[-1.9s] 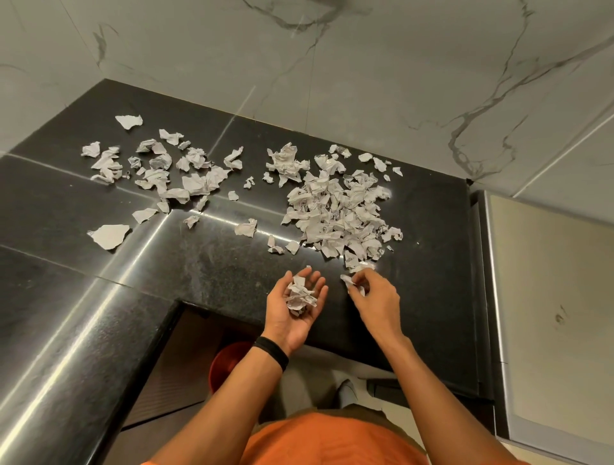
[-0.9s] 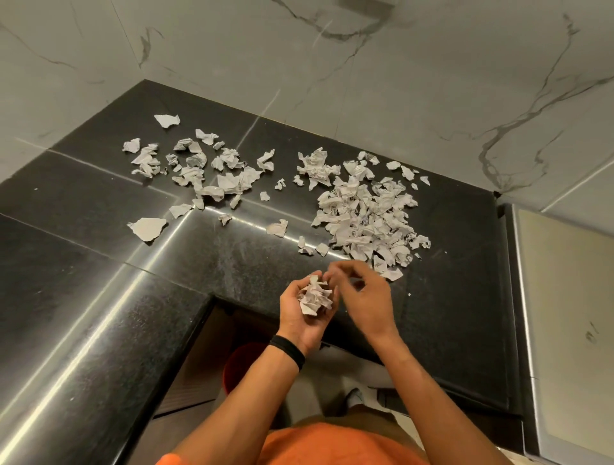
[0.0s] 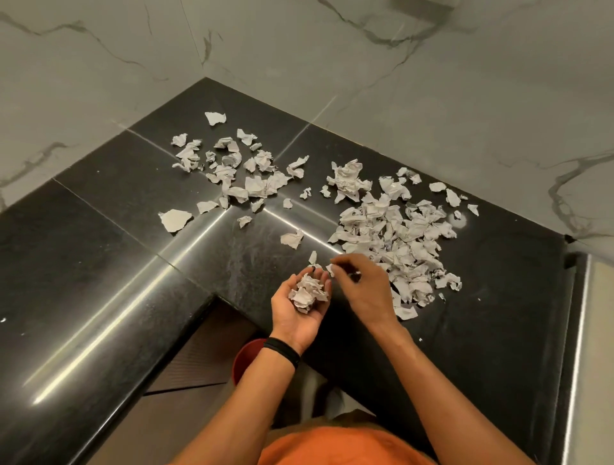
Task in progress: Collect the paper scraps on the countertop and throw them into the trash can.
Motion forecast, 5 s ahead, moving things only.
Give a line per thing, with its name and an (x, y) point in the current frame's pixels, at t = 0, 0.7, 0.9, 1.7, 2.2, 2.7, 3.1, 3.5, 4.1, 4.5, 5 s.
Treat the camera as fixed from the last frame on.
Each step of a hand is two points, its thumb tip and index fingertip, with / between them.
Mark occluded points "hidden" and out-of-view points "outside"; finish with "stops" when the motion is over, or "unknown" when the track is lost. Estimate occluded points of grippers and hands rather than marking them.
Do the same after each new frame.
handful of white paper scraps: (307, 292) (289, 286) (284, 281) (260, 269) (256, 267) (250, 271) (309, 270) (353, 285) (365, 295) (357, 290) (357, 290)
left hand: (300, 277)/(316, 270) (282, 270)/(300, 262) (274, 266)/(292, 258) (250, 254)/(270, 250) (244, 254)/(263, 246) (236, 257)/(257, 250) (302, 255)/(322, 251) (351, 266)/(371, 266) (363, 276)/(381, 277) (355, 272)/(374, 270) (349, 273)/(369, 271)
right hand: (332, 268)/(330, 262) (288, 291)/(284, 278) (303, 263)/(302, 254) (251, 277)/(249, 265) (265, 232)/(265, 227) (281, 249)/(277, 241) (317, 273)/(326, 258) (413, 346)/(420, 326) (388, 302)/(393, 293) (402, 298)/(405, 290) (388, 298)/(391, 289)

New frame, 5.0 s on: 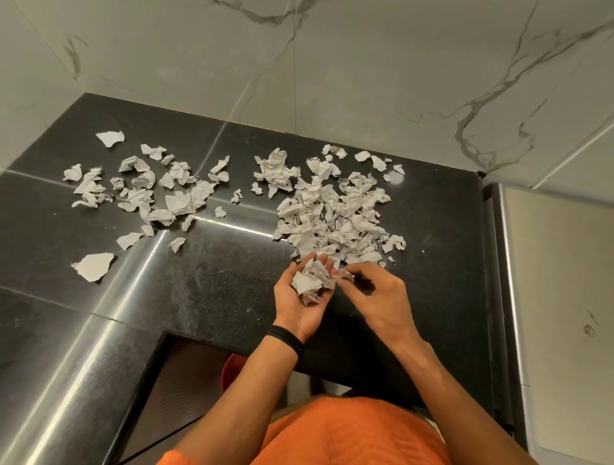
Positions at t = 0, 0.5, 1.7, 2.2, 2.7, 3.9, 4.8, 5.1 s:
handful of white paper scraps: (313, 280) (316, 283) (326, 290) (329, 288) (334, 284) (305, 289) (226, 418) (239, 389)
left hand: (300, 266)/(319, 258) (305, 267)/(322, 259) (323, 271)/(340, 264) (321, 273)/(341, 264) (326, 270)/(346, 263) (294, 277)/(310, 265) (211, 417)/(227, 402) (226, 396)/(237, 385)
right hand: (341, 280)/(341, 271) (329, 268)/(325, 258) (335, 281)/(335, 271) (375, 275)/(383, 256) (384, 264)/(388, 252) (309, 270)/(306, 257) (222, 411)/(219, 409) (238, 386)/(238, 383)

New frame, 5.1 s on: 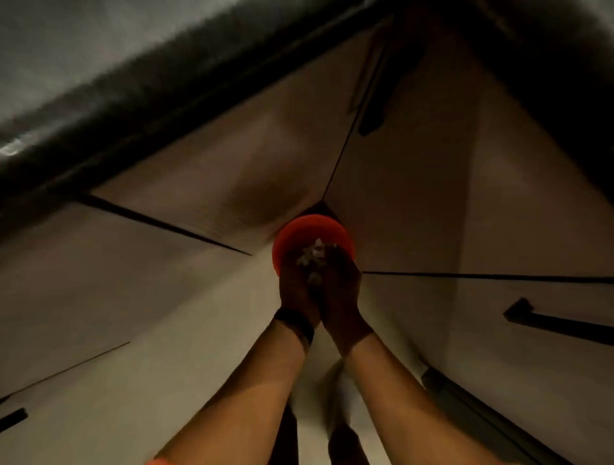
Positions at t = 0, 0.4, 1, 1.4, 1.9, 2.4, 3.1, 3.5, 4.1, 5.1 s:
handful of white paper scraps: (314, 259) (315, 261) hidden hidden hidden hidden (358, 245) stops
left hand: (298, 254)/(314, 252) (299, 261)/(314, 254) (295, 277)/(320, 264) unknown
right hand: (324, 255)/(322, 251) (330, 267)/(325, 263) (355, 289)/(352, 266) unknown

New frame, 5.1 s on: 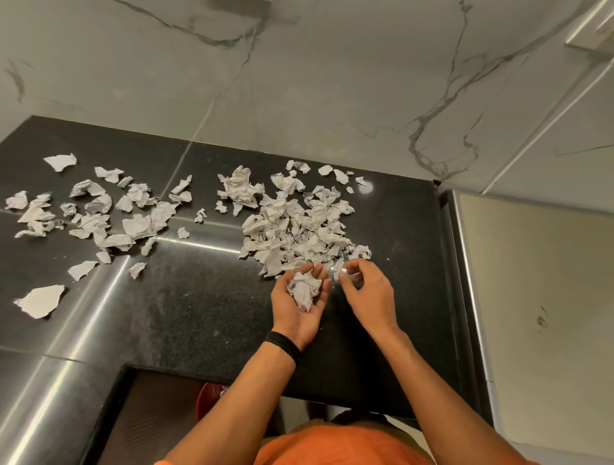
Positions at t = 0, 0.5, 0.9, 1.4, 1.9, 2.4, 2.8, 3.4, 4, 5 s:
handful of white paper scraps: (304, 290) (302, 289) (313, 290) (293, 296) (295, 295) (323, 290) (323, 289) (339, 284) (330, 289) (312, 300)
left hand: (295, 272)/(315, 265) (294, 270)/(311, 266) (305, 273)/(323, 267) (283, 278)/(302, 271) (285, 278)/(305, 272) (315, 271)/(334, 266) (313, 272)/(333, 267) (330, 268)/(349, 260) (319, 274)/(335, 265) (300, 285)/(316, 271)
right hand: (340, 274)/(344, 267) (340, 275)/(341, 263) (330, 278)/(330, 266) (329, 270)/(328, 263) (334, 282)/(336, 281) (364, 268)/(362, 260) (355, 261)/(354, 260) (374, 268)/(372, 258) (374, 256)/(372, 250) (358, 299)/(347, 292)

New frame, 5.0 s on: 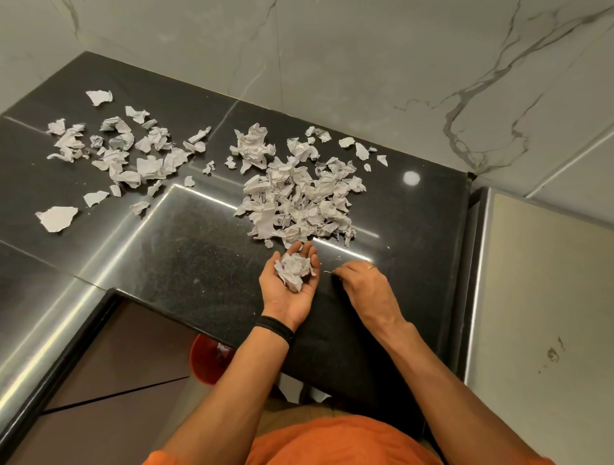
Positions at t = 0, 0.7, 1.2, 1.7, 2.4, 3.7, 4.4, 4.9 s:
handful of white paper scraps: (294, 270) (286, 270) (268, 268) (284, 266) (292, 260) (290, 252) (274, 255) (270, 255)
left hand: (284, 253)/(304, 243) (277, 251)/(300, 245) (260, 248)/(283, 244) (277, 247)/(298, 247) (283, 239)/(306, 239) (283, 233)/(306, 234) (263, 233)/(288, 234) (260, 237)/(284, 237)
right hand: (342, 280)/(333, 271) (318, 255)/(316, 242) (321, 275)/(316, 263) (291, 263)/(288, 245) (338, 238)/(346, 227) (341, 242)/(346, 237) (322, 233)/(329, 227) (322, 258)/(331, 247)

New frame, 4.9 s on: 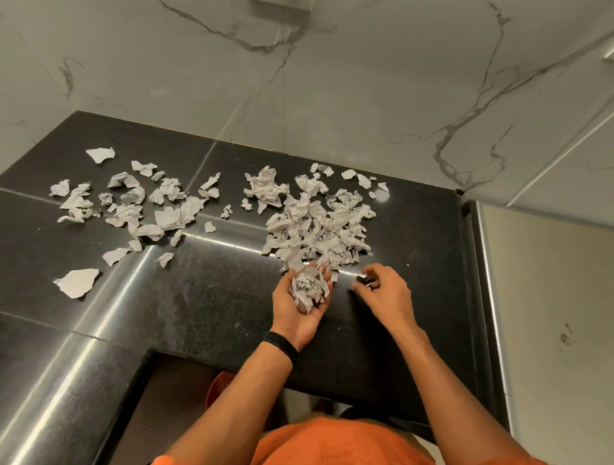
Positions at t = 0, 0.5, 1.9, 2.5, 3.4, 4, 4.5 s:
handful of white paper scraps: (308, 288) (305, 294) (259, 305) (263, 300) (264, 296) (270, 297) (273, 297)
left hand: (297, 272)/(318, 268) (294, 279)/(315, 275) (249, 285)/(271, 278) (250, 282)/(273, 273) (251, 280)/(274, 274) (258, 282)/(283, 276) (258, 281)/(282, 276)
right hand: (355, 283)/(361, 271) (318, 273)/(320, 265) (285, 280)/(284, 279) (287, 275)/(297, 274) (278, 272)/(281, 271) (312, 279)/(325, 270) (313, 275)/(319, 268)

